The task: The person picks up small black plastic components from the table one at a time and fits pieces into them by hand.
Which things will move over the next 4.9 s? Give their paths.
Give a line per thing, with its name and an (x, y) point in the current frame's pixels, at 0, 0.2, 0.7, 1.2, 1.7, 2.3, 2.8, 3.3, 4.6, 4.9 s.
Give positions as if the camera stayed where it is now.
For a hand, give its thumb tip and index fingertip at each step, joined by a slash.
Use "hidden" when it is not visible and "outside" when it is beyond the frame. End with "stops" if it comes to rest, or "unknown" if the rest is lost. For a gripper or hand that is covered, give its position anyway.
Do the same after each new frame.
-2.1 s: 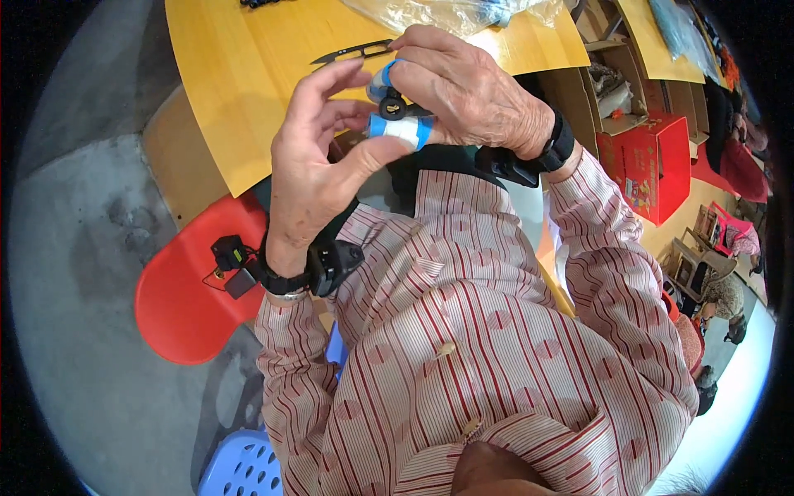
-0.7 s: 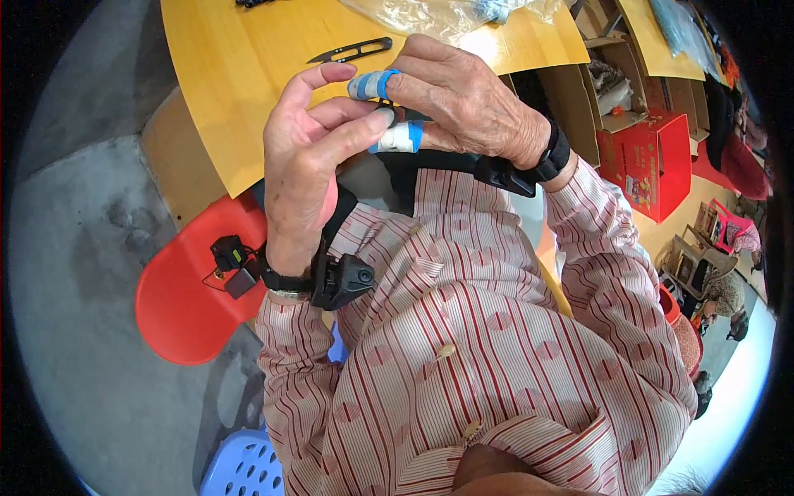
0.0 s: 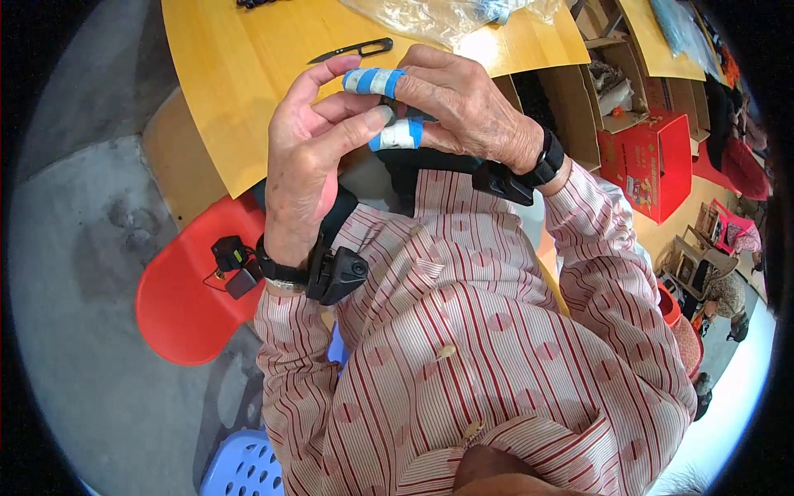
black plastic ring component: (391, 109) (385, 107) (376, 96) (378, 96) (384, 102) (379, 101) (377, 90) (394, 100) (392, 114) (392, 114)
left hand: (378, 113)/(359, 64) (374, 113)/(351, 63) (366, 107)/(335, 65) (377, 102)/(335, 56) (385, 110)/(336, 50) (381, 110)/(345, 52) (373, 99)/(349, 54) (386, 102)/(365, 55) (407, 146)/(404, 74) (405, 146)/(400, 77)
right hand: (396, 132)/(373, 87) (401, 121)/(369, 85) (399, 129)/(369, 70) (396, 92)/(383, 59) (415, 101)/(399, 70) (419, 95)/(394, 76) (420, 102)/(400, 70) (411, 114)/(405, 85) (399, 130)/(393, 94) (403, 134)/(401, 102)

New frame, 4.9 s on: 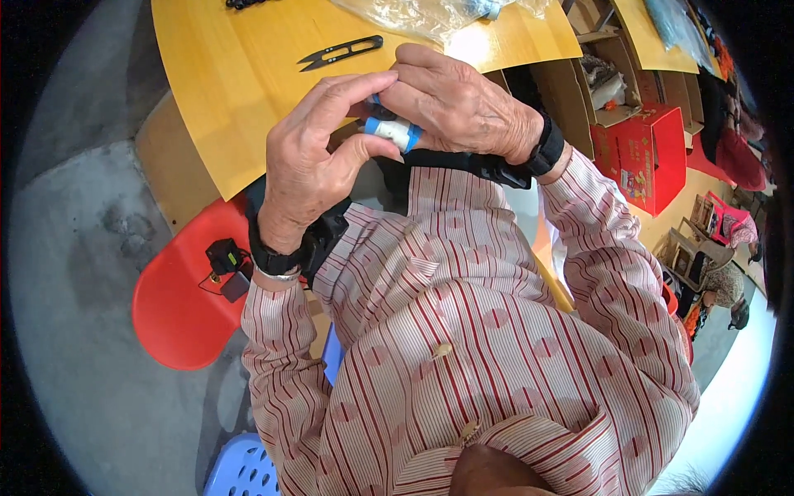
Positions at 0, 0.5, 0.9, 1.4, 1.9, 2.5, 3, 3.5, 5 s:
black plastic ring component: hidden hidden hidden hidden hidden hidden (235, 13) (179, 117) (177, 232)
left hand: (396, 145)/(391, 76) (403, 151)/(396, 75) (404, 148)/(405, 80) (341, 133)/(344, 93) (311, 112)/(311, 88) (247, 23)/(239, 22) (243, 19)/(233, 7) (185, 116)/(180, 113) (172, 237)/(180, 220)
right hand: (395, 133)/(392, 101) (394, 133)/(403, 100) (403, 135)/(408, 104) (556, 93)/(561, 81) (579, 114)/(583, 100) (460, 62)/(460, 44) (418, 56)/(416, 35) (417, 55)/(404, 36) (432, 19)/(443, 13)

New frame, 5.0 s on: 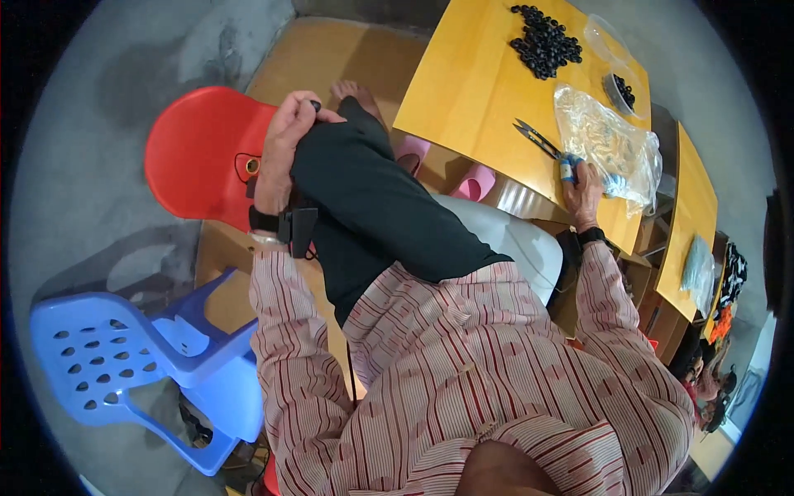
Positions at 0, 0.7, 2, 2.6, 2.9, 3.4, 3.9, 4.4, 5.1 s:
black plastic ring component: (314, 105) (310, 111) hidden hidden hidden (504, 128) (494, 106) (486, 102) (487, 102)
left hand: (311, 102)/(323, 103) (314, 109)/(315, 109) (345, 71)/(350, 91) (350, 82)/(354, 98) (369, 53)/(368, 60) (503, 133)/(502, 121) (496, 113)/(493, 104) (490, 109)/(485, 100) (488, 108)/(485, 99)
right hand: (567, 172)/(576, 175) (556, 182)/(563, 172) (634, 227)/(630, 231) (634, 227)/(631, 235) (646, 233)/(649, 237) (614, 174)/(619, 163) (599, 161)/(601, 149) (601, 139)/(606, 129) (591, 153)/(592, 140)

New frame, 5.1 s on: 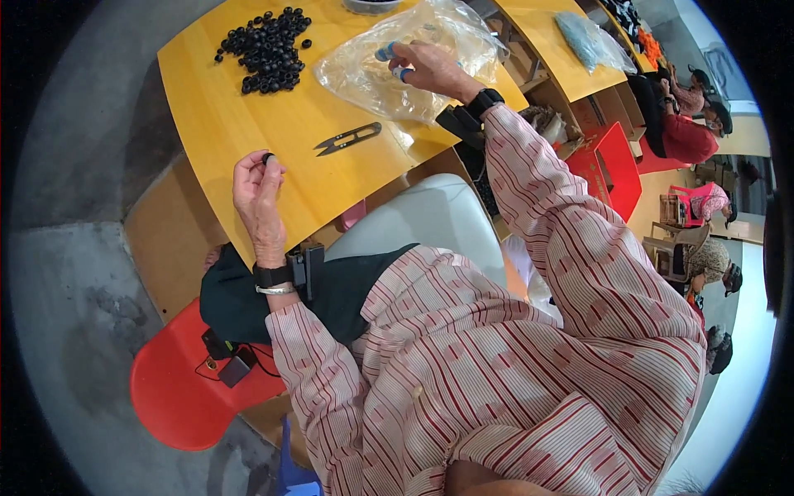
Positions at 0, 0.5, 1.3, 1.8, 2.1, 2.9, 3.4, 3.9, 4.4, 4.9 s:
black plastic ring component: (268, 157) (271, 160) (286, 159) (307, 161) (308, 165) (304, 157) (301, 163) (304, 161) (299, 159) (257, 160)
left hand: (272, 162)/(266, 155) (278, 163)/(270, 153) (296, 165)/(283, 150) (311, 168)/(301, 156) (312, 170)/(303, 158) (301, 163)/(307, 149) (303, 166)/(306, 155) (306, 168)/(304, 157) (302, 163)/(300, 153) (256, 162)/(255, 154)
right hand: (404, 69)/(393, 57) (400, 73)/(386, 58) (305, 150)/(283, 120) (336, 149)/(319, 133) (336, 151)/(318, 135) (331, 153)/(310, 136) (334, 166)/(307, 148) (326, 76)/(309, 65) (312, 84)/(294, 76) (275, 166)/(260, 144)

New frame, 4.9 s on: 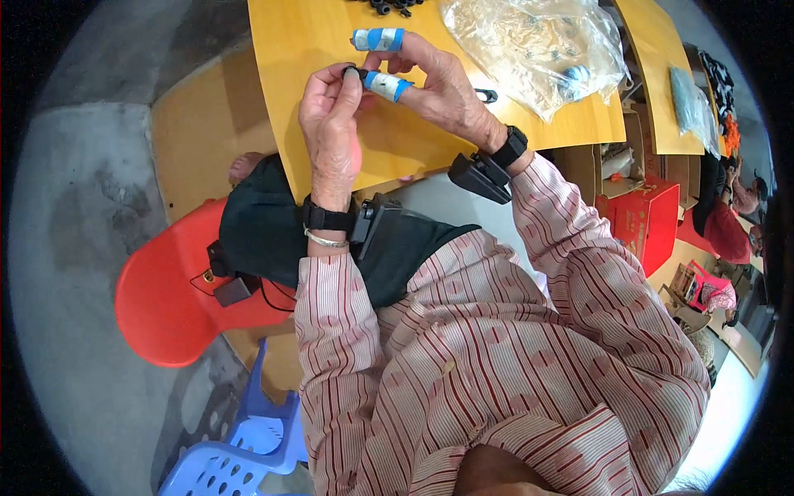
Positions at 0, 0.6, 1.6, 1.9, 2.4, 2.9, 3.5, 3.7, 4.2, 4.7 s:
black plastic ring component: (351, 72) (335, 66) (351, 72) (369, 76) (377, 77) (380, 78) (379, 79) (385, 82) (388, 81) (393, 84)
small black plastic insert: (362, 74) (356, 85) (367, 85) (387, 67) (384, 68) (387, 69) (385, 71) (385, 71) (384, 72) (390, 77)
left hand: (352, 74)/(350, 65) (338, 72)/(332, 65) (354, 75)/(349, 67) (372, 82)/(367, 70) (385, 85)/(377, 72) (387, 84)/(379, 72) (388, 86)/(380, 73) (390, 87)/(385, 73) (385, 85)/(387, 78) (386, 85)/(394, 82)
right hand: (375, 85)/(367, 55) (383, 97)/(363, 65) (380, 89)/(371, 48) (402, 71)/(392, 29) (400, 62)/(391, 34) (399, 59)/(386, 40) (407, 67)/(386, 45) (406, 78)/(381, 51) (433, 77)/(402, 50) (418, 91)/(405, 69)

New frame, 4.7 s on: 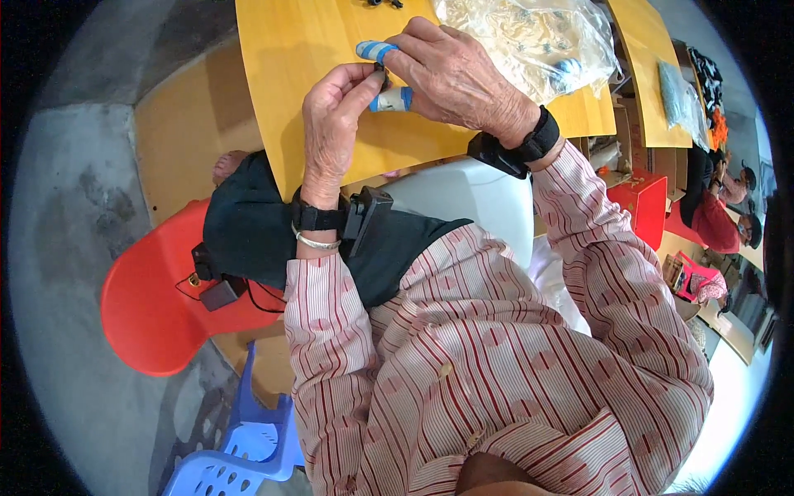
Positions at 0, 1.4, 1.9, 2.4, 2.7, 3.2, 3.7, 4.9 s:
black plastic ring component: (381, 74) (390, 80) (393, 83) (392, 84) (393, 84) (389, 83) (390, 88) (399, 98)
left hand: (374, 75)/(382, 72) (387, 78)/(391, 76) (390, 81)/(392, 80) (392, 82)/(392, 80) (399, 90)/(395, 85) (394, 90)/(392, 87) (395, 93)/(392, 91) (420, 136)/(402, 63)
right hand: (408, 81)/(395, 59) (406, 94)/(397, 68) (400, 101)/(392, 70) (396, 107)/(395, 75) (394, 105)/(398, 76) (399, 101)/(392, 75) (401, 103)/(392, 79) (394, 125)/(398, 86)

